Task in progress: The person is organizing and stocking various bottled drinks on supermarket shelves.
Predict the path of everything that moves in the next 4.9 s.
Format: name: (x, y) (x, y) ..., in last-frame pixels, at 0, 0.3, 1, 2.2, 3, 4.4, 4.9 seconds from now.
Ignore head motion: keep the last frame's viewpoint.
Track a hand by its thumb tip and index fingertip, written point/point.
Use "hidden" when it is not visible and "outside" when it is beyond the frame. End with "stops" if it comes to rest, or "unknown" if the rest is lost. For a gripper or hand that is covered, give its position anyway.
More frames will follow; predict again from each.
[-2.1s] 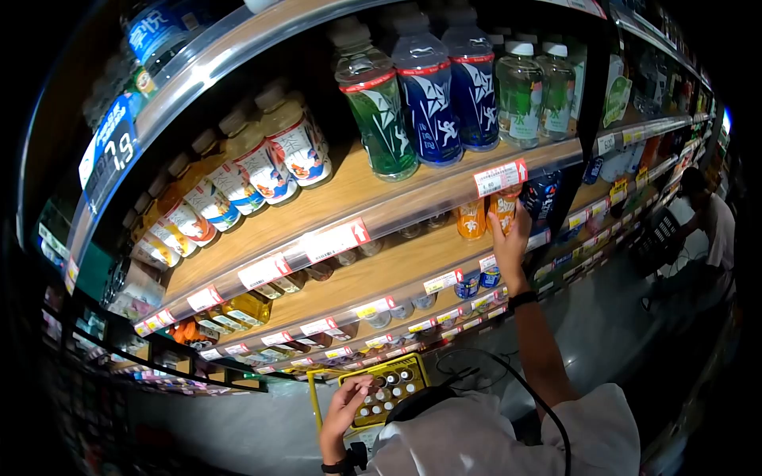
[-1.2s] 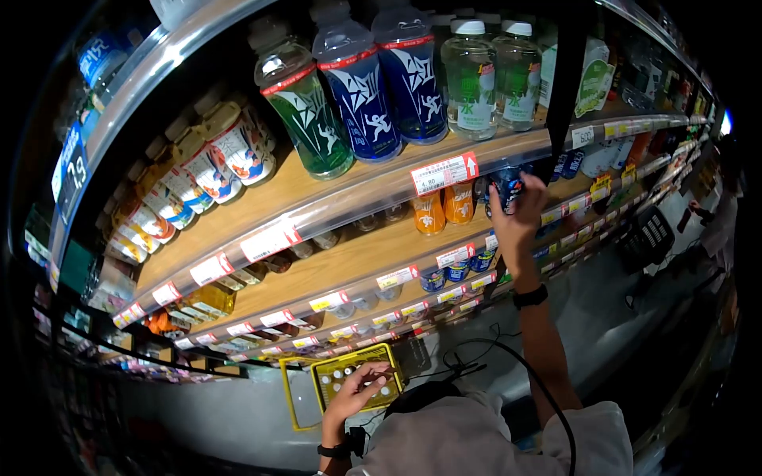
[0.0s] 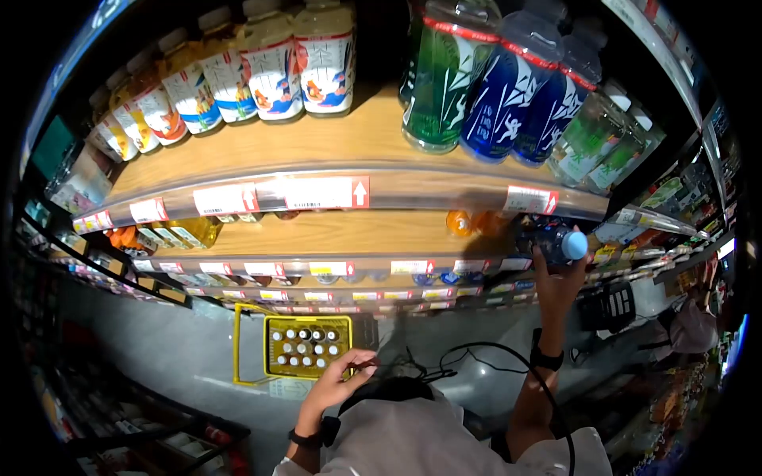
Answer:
dark blue bottle with light blue cap: (550, 240) (491, 307) (514, 277) (539, 234) stops
bright blue bottle with blue cap: (450, 278) (450, 278) (450, 278) (450, 278) (450, 278) (469, 281) (470, 295)
left hand: (373, 368)/(375, 353) (414, 368)/(419, 338) (447, 289)/(443, 255) (401, 244)/(398, 235) stops
right hand: (536, 246)/(573, 224) (500, 299)/(526, 263) (504, 290)/(540, 256) (532, 226)/(563, 213) (466, 282)/(473, 278) (464, 286)/(483, 273) (462, 306)/(473, 277)

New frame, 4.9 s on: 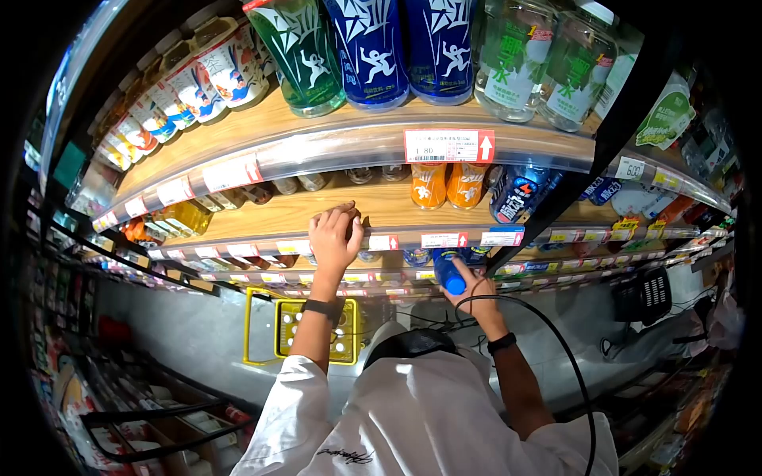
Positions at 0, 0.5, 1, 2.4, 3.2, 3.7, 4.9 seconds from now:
bright blue bottle with blue cap: (450, 273) (453, 283) (453, 256) hidden (444, 253) stops
bright blue bottle with blue cap: (416, 257) (416, 257) (416, 257) (412, 264) (388, 300) (372, 331) (409, 273)
left hand: (357, 216)/(355, 211) (403, 281)/(400, 272) (378, 307)/(378, 301) (313, 362)/(313, 357) (324, 347)/(319, 327) (344, 361)/(340, 319) (321, 325)/(320, 318)
right hand: (442, 285)/(453, 252) (446, 297)/(466, 265) (445, 263)/(462, 247) (401, 273)/(423, 258) (385, 302)/(405, 278) (367, 333)/(390, 305) (393, 284)/(405, 257)

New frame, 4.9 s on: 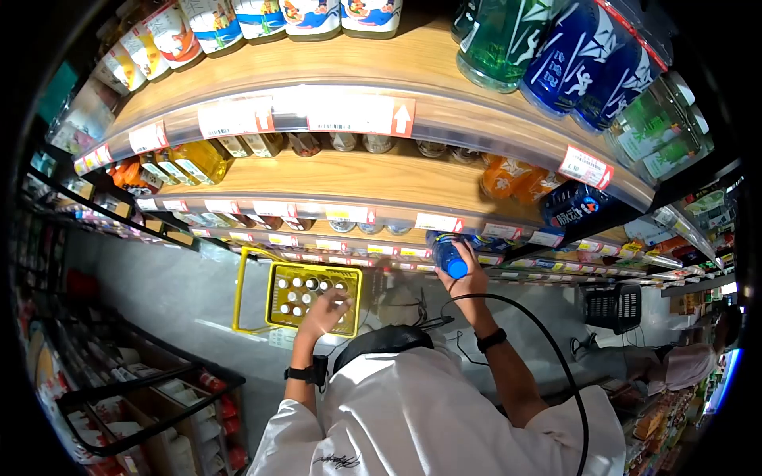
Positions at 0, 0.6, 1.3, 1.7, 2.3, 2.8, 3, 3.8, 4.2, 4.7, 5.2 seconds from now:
bright blue bottle with blue cap: (449, 255) (454, 236) (442, 237) (445, 236) stops
amber tea bottle with white cap: (399, 226) (399, 226) (399, 226) (396, 229) (411, 259) (421, 333) (417, 335) (412, 299) (413, 254) (408, 244) hidden
left hand: (351, 301)/(347, 292) (343, 295)/(340, 288) (314, 335)/(306, 323) (317, 348)/(308, 337) (329, 344)/(319, 328) (403, 341)/(413, 303) (401, 345)/(407, 315) (406, 308)/(404, 276) (409, 256)/(402, 230) (408, 242)/(403, 236) (401, 239)/(395, 236)
right hand: (439, 265)/(455, 240) (447, 234)/(466, 226) (422, 237)/(442, 219) (393, 211)/(404, 197) (407, 271)/(417, 240) (409, 350)/(424, 309) (409, 352)/(423, 313) (420, 323)/(432, 277) (432, 305)/(433, 284) (434, 288)/(433, 271) (429, 283)/(428, 270)

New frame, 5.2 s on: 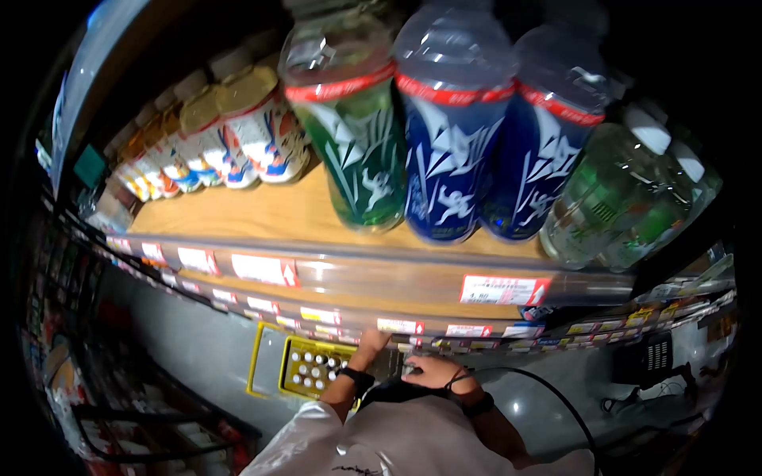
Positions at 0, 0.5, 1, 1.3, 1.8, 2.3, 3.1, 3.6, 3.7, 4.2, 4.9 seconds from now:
amber tea bottle with white cap: (362, 312) (362, 312) (362, 312) (362, 312) (362, 312) (362, 312) (343, 326) (349, 332) (351, 331) (295, 392) (309, 417)
left hand: (392, 328)/(388, 324) (391, 323)/(389, 324) (387, 323)/(383, 316) (373, 338)/(365, 326) (325, 384)/(323, 374) (284, 404)/(282, 396) (265, 397)/(268, 390) (274, 404)/(277, 397) (278, 406)/(281, 398) (289, 411)/(267, 369) (289, 433)/(300, 420)
right hand: (403, 375)/(408, 361) (400, 364)/(407, 341) (391, 326)/(390, 324) (384, 327)/(388, 328) (394, 329)/(398, 328) (353, 318)/(361, 323) (332, 327)/(357, 312) (334, 340)/(357, 324) (337, 343)/(359, 326) (296, 400)/(311, 374) (306, 415)/(329, 387)

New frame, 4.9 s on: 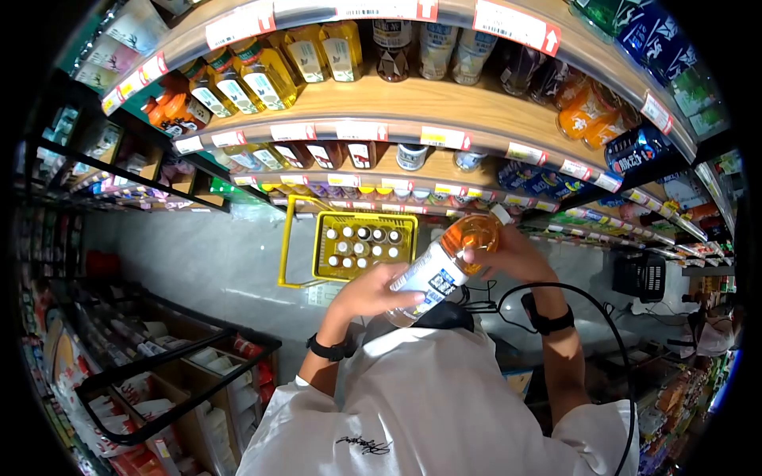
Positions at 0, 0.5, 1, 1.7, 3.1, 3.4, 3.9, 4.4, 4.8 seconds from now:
amber tea bottle with white cap: (443, 267) (454, 177) (440, 159) hidden (445, 153) stops
dark oolong tea bottle with white label: (412, 156) (412, 156) (412, 156) (399, 156) (453, 207) (452, 209) (420, 167) (417, 157) (412, 159)
left hand: (419, 297)/(420, 279) (385, 241)/(379, 230) (387, 222)/(379, 221) (289, 220)/(294, 215) (430, 234)/(435, 216) (431, 253)/(432, 214) (386, 239)/(377, 221) (367, 241)/(359, 230) (374, 240)/(365, 232)
right hand: (464, 253)/(466, 221) (454, 194)/(458, 158) (442, 156)/(453, 146) (397, 152)/(410, 145) (485, 155)/(471, 178) (465, 204)/(461, 175) (414, 182)/(422, 146) (407, 167)/(423, 148) (405, 144)/(416, 134)

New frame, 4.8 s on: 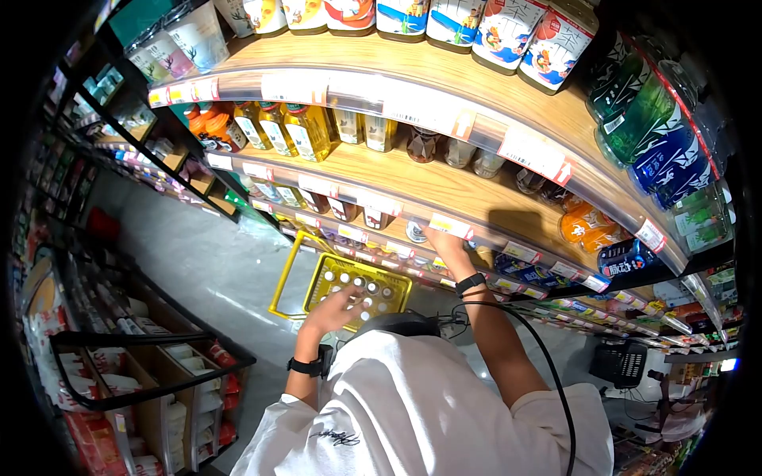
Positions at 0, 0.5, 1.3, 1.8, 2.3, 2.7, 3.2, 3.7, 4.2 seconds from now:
blue sports drink bottle with red band: (683, 182) (683, 182) (683, 182) (683, 182) (683, 182) (683, 182) (689, 167) (674, 232) (617, 297)
left hand: (367, 301)/(362, 291) (369, 277)/(370, 264) (472, 298)/(493, 289) (422, 285)/(433, 290) (559, 294)/(564, 297) (442, 442)/(520, 431) (407, 414)/(477, 386) (424, 372)/(462, 346) (564, 332)/(597, 233)
right hand: (416, 217)/(429, 209) (438, 275)/(439, 257) (442, 351)/(443, 351) (479, 360)/(480, 361) (595, 280)/(598, 276) (677, 195)/(701, 186) (678, 175)/(706, 189) (675, 191)/(719, 233) (572, 321)/(640, 261)

